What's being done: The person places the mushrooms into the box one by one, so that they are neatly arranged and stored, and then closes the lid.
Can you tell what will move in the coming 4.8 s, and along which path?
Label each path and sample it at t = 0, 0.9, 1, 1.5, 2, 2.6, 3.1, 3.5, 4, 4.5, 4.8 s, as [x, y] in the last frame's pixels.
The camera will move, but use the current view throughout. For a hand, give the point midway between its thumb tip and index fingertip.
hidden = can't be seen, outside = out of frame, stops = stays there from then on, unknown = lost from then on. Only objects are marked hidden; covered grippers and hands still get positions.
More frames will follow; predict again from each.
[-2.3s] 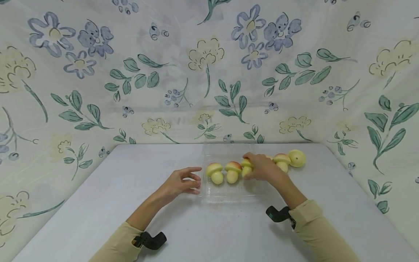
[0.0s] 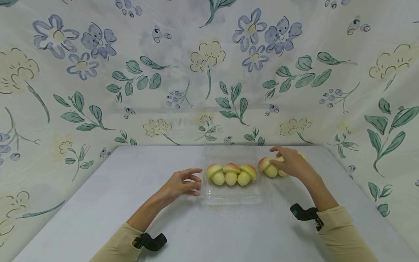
yellow toy mushroom with pink cap: [301, 157] [301, 157] [301, 157] [297, 161] [297, 164] stops
right hand: [259, 156] [280, 151] [281, 151] [282, 154] [284, 160] stops

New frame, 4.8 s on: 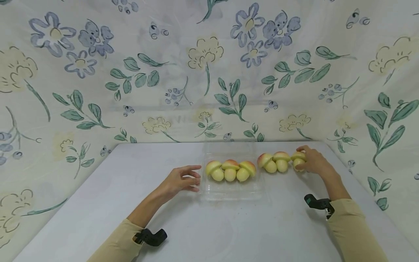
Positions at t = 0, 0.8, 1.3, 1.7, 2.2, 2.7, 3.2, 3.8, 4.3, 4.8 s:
yellow toy mushroom with pink cap: [299, 161] [299, 156] [298, 153] [296, 150] [293, 148] [286, 148] [277, 150] [269, 153] [259, 156] [247, 160]
right hand: [285, 158] [285, 154] [283, 151] [281, 148] [278, 146] [271, 146] [262, 149] [254, 152] [245, 156] [232, 160]

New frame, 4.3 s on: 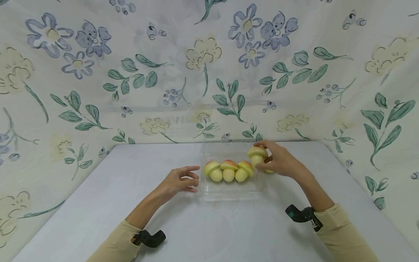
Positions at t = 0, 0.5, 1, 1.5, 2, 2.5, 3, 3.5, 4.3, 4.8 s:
yellow toy mushroom with pink cap: [258, 156] [246, 161] [224, 169] [217, 175] [213, 181] [212, 185] stops
right hand: [244, 156] [231, 161] [210, 168] [203, 174] [201, 178] [202, 180] [205, 177] [213, 171] [235, 160] [245, 156]

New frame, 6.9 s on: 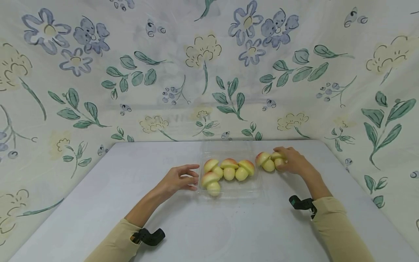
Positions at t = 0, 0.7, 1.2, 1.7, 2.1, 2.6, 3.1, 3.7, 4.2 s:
yellow toy mushroom with pink cap: [278, 160] [278, 160] [279, 159] [279, 155] [278, 152] [273, 150] [265, 153] [254, 157] [242, 165]
right hand: [263, 158] [264, 158] [265, 157] [266, 153] [264, 150] [259, 149] [252, 151] [241, 156] [229, 165]

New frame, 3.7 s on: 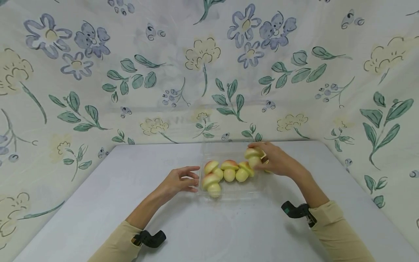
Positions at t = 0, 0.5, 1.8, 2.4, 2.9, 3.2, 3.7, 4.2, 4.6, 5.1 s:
yellow toy mushroom with pink cap: [253, 158] [242, 166] [228, 180] [228, 182] stops
right hand: [241, 157] [229, 166] [216, 177] [217, 177] [219, 179] [220, 180] [225, 173] [241, 158] [249, 156] [253, 158]

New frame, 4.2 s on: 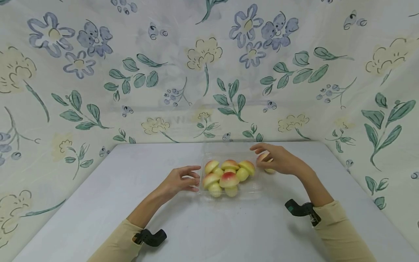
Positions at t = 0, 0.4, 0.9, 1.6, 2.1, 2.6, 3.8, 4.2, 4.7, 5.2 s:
right hand: [242, 158] [250, 156] [254, 157] [252, 161] [256, 161] [257, 161] [257, 158] [257, 157] [256, 156] [253, 154]

